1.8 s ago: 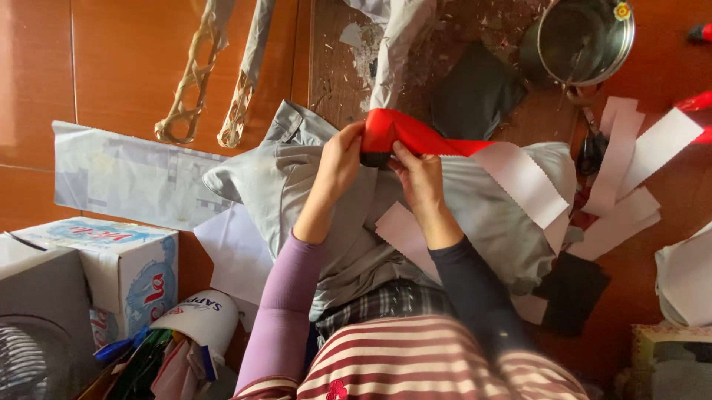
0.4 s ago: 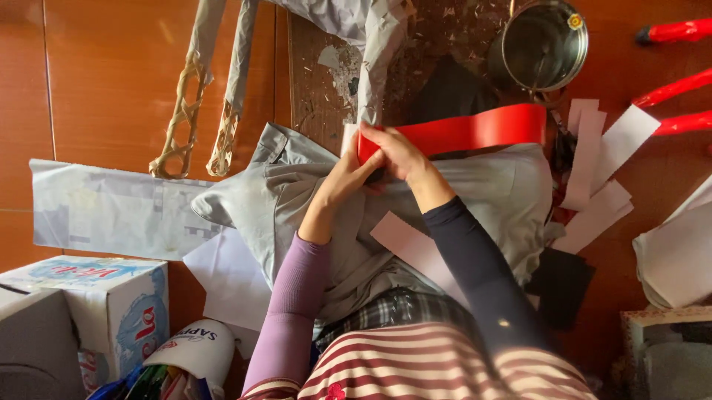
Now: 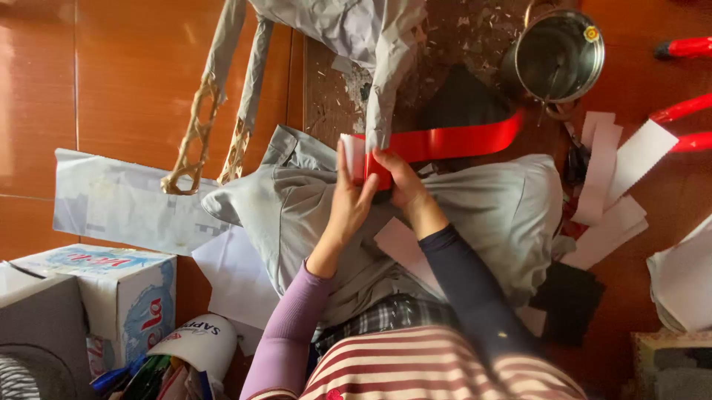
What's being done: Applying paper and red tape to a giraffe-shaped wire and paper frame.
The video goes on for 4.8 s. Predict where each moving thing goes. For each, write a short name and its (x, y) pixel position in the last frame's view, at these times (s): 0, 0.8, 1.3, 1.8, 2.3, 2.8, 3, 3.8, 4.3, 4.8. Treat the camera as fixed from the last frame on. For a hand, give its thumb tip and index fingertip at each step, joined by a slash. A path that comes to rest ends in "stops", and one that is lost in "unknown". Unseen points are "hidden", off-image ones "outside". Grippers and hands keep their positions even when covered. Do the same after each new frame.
paper-covered giraffe frame: (339, 24) (341, 29) (340, 29) (343, 28) (357, 26) stops
red strip with white back: (439, 143) (465, 125) (477, 123) (407, 140) (344, 114) (421, 148) (417, 140) (380, 151) (361, 132) (447, 127)
left hand: (372, 175)/(335, 142) (438, 156)/(456, 119) (387, 160)/(362, 135) (384, 160)/(360, 128) (328, 100)/(297, 73) (384, 147)/(365, 117) (391, 156)/(368, 129) (396, 164)/(364, 121) (357, 117)/(305, 89) (423, 132)/(421, 90)
right hand: (375, 150)/(364, 153) (398, 153)/(405, 144) (399, 165)/(392, 165) (376, 122)/(363, 127) (370, 145)/(383, 125) (410, 144)/(407, 146) (409, 143)/(407, 137) (378, 119)/(371, 127) (377, 125)/(369, 124) (427, 137)/(415, 124)

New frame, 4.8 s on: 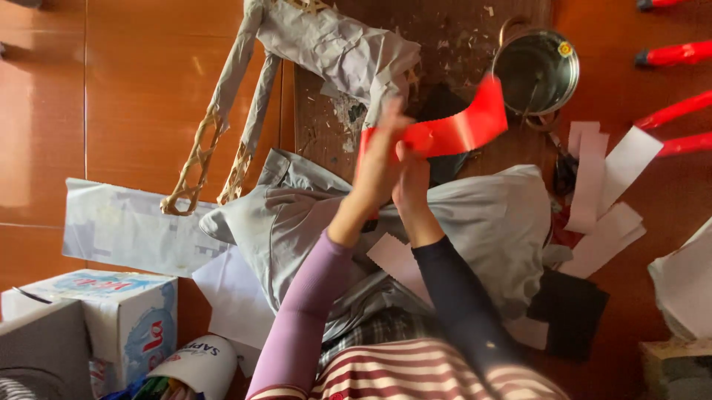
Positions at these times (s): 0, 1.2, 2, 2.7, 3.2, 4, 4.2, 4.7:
paper-covered giraffe frame: (337, 50) (338, 43) (340, 35) (338, 46) (335, 47) (320, 50) (328, 19) (387, 44)
red strip with white back: (432, 138) (376, 141) (382, 125) (379, 131) (375, 138) (358, 153) (376, 109) (479, 77)
black paper sheet: (441, 109) (441, 109) (441, 109) (441, 109) (441, 109) (441, 109) (441, 109) (429, 131)
left hand: (406, 144)/(399, 104) (384, 156)/(371, 111) (380, 153)/(348, 114) (381, 161)/(357, 128) (383, 160)/(360, 127) (138, 190)/(133, 180) (133, 135)/(140, 123) (323, 166)/(324, 153)
right hand: (416, 149)/(404, 137) (388, 113)/(362, 116) (411, 107)/(406, 109) (405, 104)/(418, 86) (398, 84)/(418, 72) (340, 210)/(334, 190) (359, 165)/(359, 148) (436, 156)/(442, 149)

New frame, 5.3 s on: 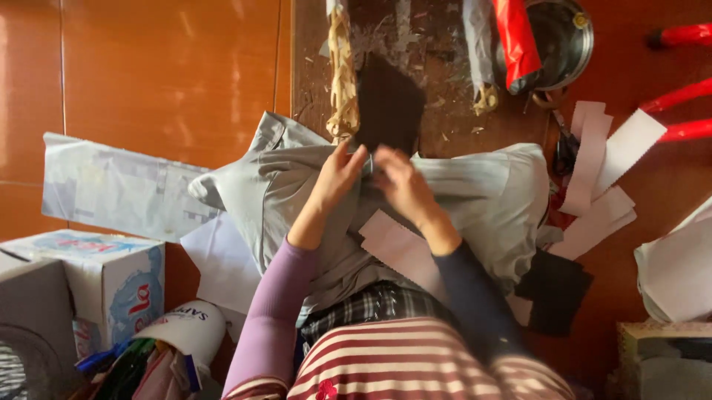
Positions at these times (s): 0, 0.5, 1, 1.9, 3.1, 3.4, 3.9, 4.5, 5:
paper-covered giraffe frame: (340, 44) (340, 44) (340, 44) (340, 44) (345, 37) (341, 44) (341, 41) (337, 47) (340, 76)
black paper sheet: (387, 106) (375, 124) (356, 148) (331, 122) (357, 153) (355, 146) (340, 143) stops
left hand: (363, 153)/(359, 144) (343, 143)/(349, 131) (329, 152)/(343, 151) (339, 136)/(331, 122) (359, 129)/(345, 95) (358, 129)/(344, 98) (351, 120)/(348, 106) stops
right hand: (380, 171)/(380, 154) (400, 153)/(408, 136) (398, 147)/(395, 136) (353, 108)/(360, 108) (380, 161)/(372, 148) (361, 144)/(366, 138) (358, 132)/(358, 118) (349, 140)/(358, 102) (428, 230)/(432, 218)

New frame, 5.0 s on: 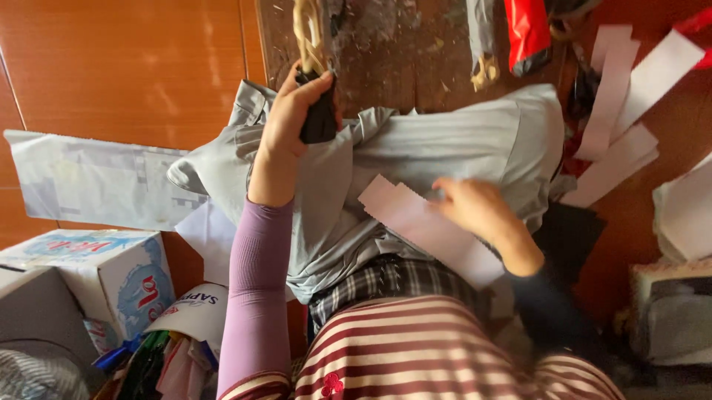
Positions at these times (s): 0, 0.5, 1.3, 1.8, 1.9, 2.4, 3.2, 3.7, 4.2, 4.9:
paper-covered giraffe frame: (309, 28) (309, 18) outside outside outside outside outside outside outside outside
black paper sheet: (318, 109) (314, 112) (309, 110) (314, 125) (316, 125) (328, 128) (324, 131) (331, 134) (334, 136) (341, 137)
red strip with white back: (443, 233) (477, 228) (650, 22) (580, 3) (604, 22) (399, 179) (380, 105) (414, 61) (424, 62) (316, 105)
left hand: (328, 77)/(325, 68) (321, 78)/(319, 73) (314, 78)/(312, 69) (321, 93)/(328, 96) (323, 94)/(330, 96) (314, 72)/(334, 76) (297, 108)/(301, 103) (295, 109)/(304, 116) (325, 105)/(315, 88) (331, 100)/(323, 82)
right hand: (430, 197)/(434, 182) (440, 204)/(441, 186) outside outside outside (329, 110)/(310, 91) (365, 131)/(358, 151) (358, 108)/(356, 97) (350, 109)/(348, 95) (318, 78)/(316, 104)

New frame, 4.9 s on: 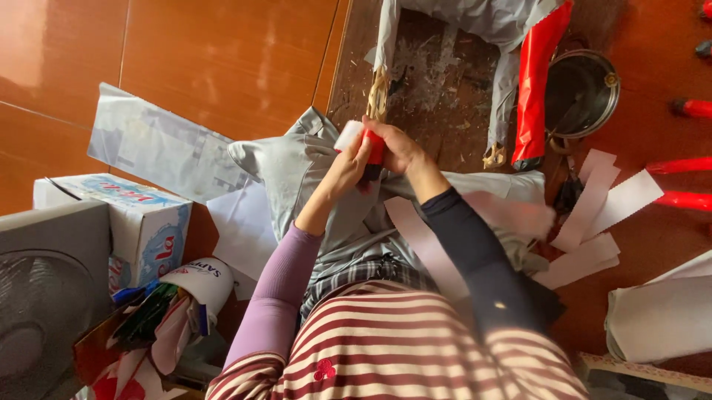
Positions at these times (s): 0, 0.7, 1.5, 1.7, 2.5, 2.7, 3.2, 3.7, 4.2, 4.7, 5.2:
paper-covered giraffe frame: (467, 17) (482, 19) (479, 21) (473, 20) (485, 17) (484, 5) (474, 12) (475, 4) (479, 3) (474, 2) outside
black paper sheet: (372, 173) (360, 183) stops
red strip with white back: (374, 148) (317, 66) (439, 134) (439, 128) (344, 86) (372, 22) (404, 115) (364, 127) (363, 52) (386, 96) (367, 122)
left hand: (373, 142)/(370, 126) (373, 66)/(379, 25) (391, 134)/(369, 113) (384, 133)/(366, 115) (348, 77)/(315, 39) (404, 51)/(417, 20) (380, 120)/(360, 94) (378, 129)/(356, 93) (373, 49)/(366, 18) (383, 101)/(363, 78) (379, 108)/(365, 78)
right hand: (367, 122)/(358, 141) (370, 127)/(382, 110) (389, 135)/(384, 133) (389, 136)/(381, 143) (372, 116)/(378, 107) (381, 114)/(393, 98) (386, 123)/(381, 124) (363, 102)/(360, 106) (358, 113)/(383, 80) (391, 99)/(384, 96) (373, 78)/(365, 89)

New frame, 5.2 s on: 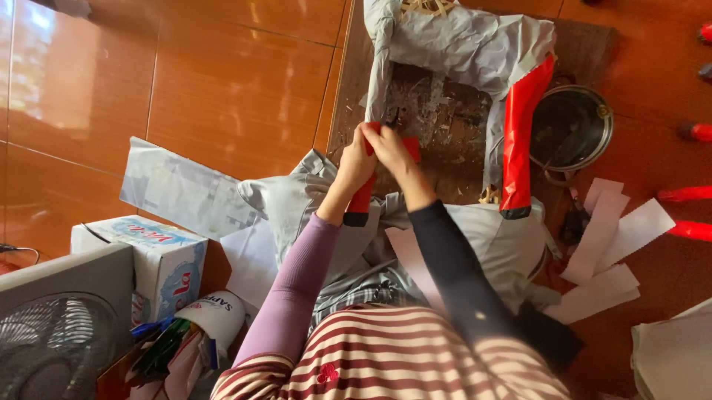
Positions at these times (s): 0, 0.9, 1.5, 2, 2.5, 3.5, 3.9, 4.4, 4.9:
paper-covered giraffe frame: (458, 47) (457, 42) (449, 44) (462, 55) (459, 57) (453, 63) (454, 67) (446, 64) (451, 57)
red strip with white back: (367, 161) (374, 106) (364, 143) (367, 162) stops
thin glue brush: hidden hidden hidden hidden (564, 183) (545, 143) (385, 139) (545, 117) (560, 166)
left hand: (379, 148)/(365, 121) (391, 106)/(358, 54) (374, 128)/(360, 113) (351, 104)/(313, 77) (364, 100)/(371, 90) (361, 104)/(371, 87) (366, 118)/(370, 93) (366, 122)/(365, 83) (371, 91)/(373, 69)
right hand: (371, 122)/(364, 131) (386, 115)/(384, 112) (380, 117)/(372, 123) (376, 95)/(369, 97) (545, 180)/(553, 184) (538, 194)/(524, 186) (417, 169)/(412, 153) (541, 169)/(544, 152) (402, 159)/(399, 160)

